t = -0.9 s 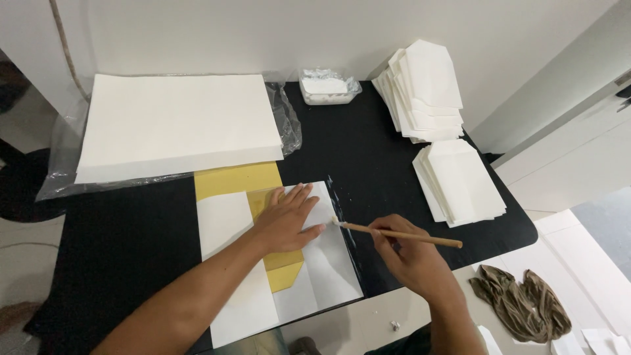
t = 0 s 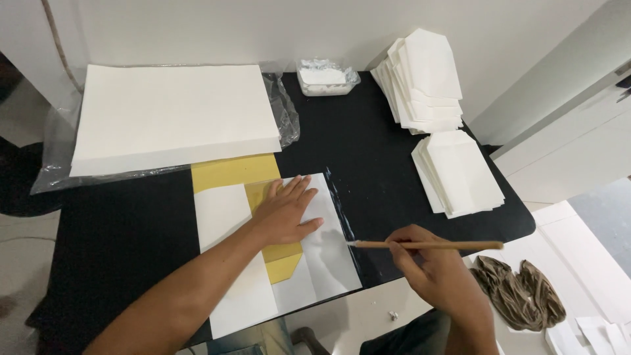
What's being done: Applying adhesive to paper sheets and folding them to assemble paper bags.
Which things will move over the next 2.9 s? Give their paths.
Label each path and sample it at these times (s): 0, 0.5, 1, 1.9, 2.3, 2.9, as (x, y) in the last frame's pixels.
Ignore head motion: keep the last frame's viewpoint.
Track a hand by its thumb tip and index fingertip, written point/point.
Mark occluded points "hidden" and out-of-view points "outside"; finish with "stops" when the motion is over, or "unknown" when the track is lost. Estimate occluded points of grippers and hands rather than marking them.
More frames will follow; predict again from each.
wooden glue brush: (426, 245) (428, 261) (430, 261) (439, 307) (440, 322) (377, 318)
right hand: (392, 247)/(388, 248) (397, 261)/(392, 262) (398, 260)/(393, 261) (410, 299)/(397, 288) (419, 316)/(407, 315) (369, 331)/(359, 320)

